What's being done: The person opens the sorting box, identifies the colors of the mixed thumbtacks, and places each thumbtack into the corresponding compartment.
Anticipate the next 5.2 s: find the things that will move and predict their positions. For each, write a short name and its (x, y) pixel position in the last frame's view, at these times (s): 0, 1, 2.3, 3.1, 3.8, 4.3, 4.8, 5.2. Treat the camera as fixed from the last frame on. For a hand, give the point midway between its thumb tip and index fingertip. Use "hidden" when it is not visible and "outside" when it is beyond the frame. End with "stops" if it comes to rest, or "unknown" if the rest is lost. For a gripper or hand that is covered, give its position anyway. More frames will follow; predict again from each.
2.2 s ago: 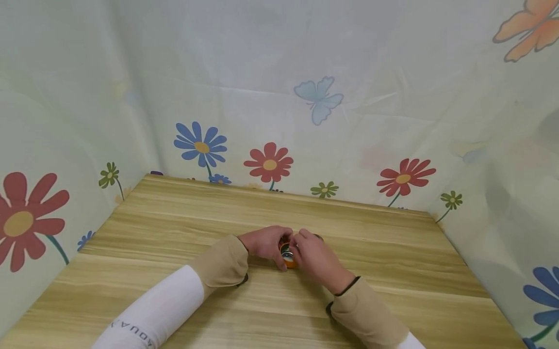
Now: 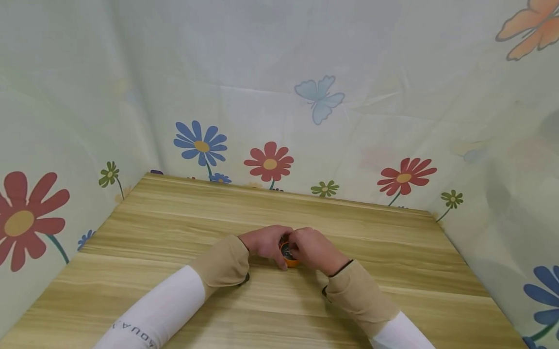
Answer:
right hand: (297, 248) (311, 258) (311, 258) (311, 258) (309, 258) (308, 250) (310, 236) (312, 232)

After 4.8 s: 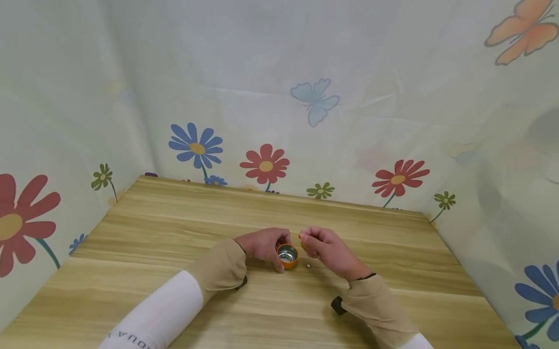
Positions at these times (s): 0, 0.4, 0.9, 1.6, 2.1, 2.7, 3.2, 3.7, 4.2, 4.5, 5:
orange thumbtack: (300, 236) (303, 229) (311, 233) (311, 236) (310, 237) (309, 238) (304, 236) (293, 236) (290, 242) hidden hidden
right hand: (307, 238) (309, 234) (312, 235) (312, 238) (311, 239) (310, 239) (310, 238) (300, 239) (294, 242) (293, 247) (291, 252)

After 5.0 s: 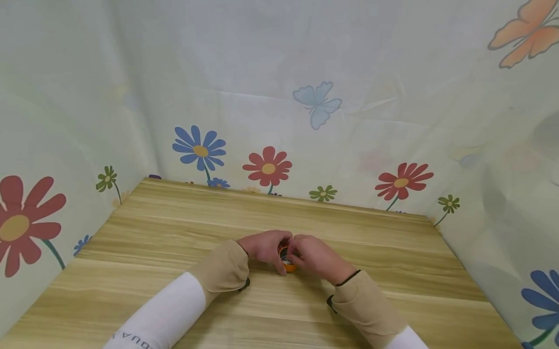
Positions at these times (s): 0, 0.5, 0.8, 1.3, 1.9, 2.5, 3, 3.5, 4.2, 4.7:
right hand: (293, 255) (291, 255) (292, 256) (292, 256) (291, 257) (294, 252) (312, 258) (315, 263) (312, 259) (306, 254)

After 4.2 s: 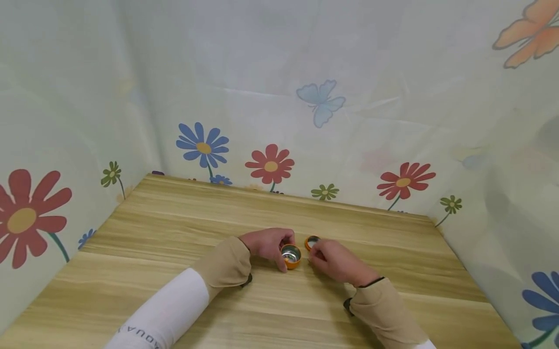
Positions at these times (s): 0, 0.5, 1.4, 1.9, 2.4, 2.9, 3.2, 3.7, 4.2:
right hand: (313, 257) (308, 252) (309, 241) (317, 240) (314, 239) stops

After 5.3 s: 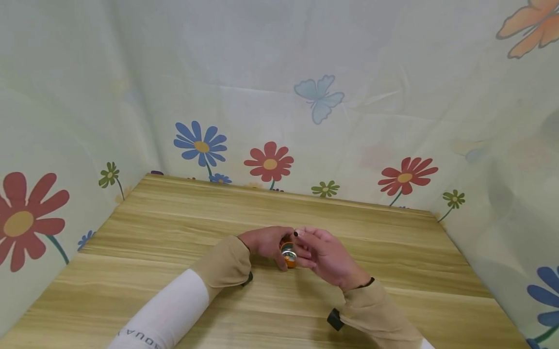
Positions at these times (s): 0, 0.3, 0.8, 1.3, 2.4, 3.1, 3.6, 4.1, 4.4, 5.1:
right hand: (305, 237) (301, 234) (298, 243) (297, 249) (300, 250) (298, 247) (309, 238) (314, 239) (315, 235) (315, 232)

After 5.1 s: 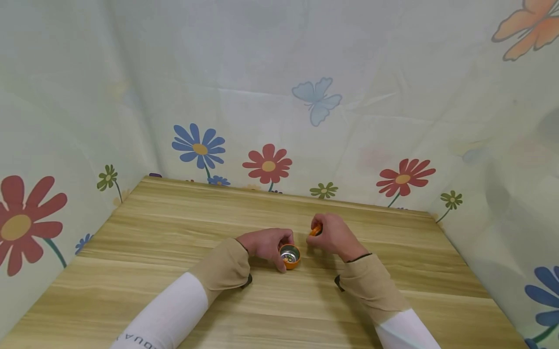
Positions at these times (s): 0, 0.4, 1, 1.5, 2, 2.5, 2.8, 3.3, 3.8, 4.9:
round orange tin lid: (315, 230) (312, 232) (308, 227) (302, 234) (296, 244) (290, 250) (290, 252) (290, 251) (290, 252) hidden
right hand: (314, 233) (314, 235) (308, 228) (303, 234) (296, 244) (292, 252) stops

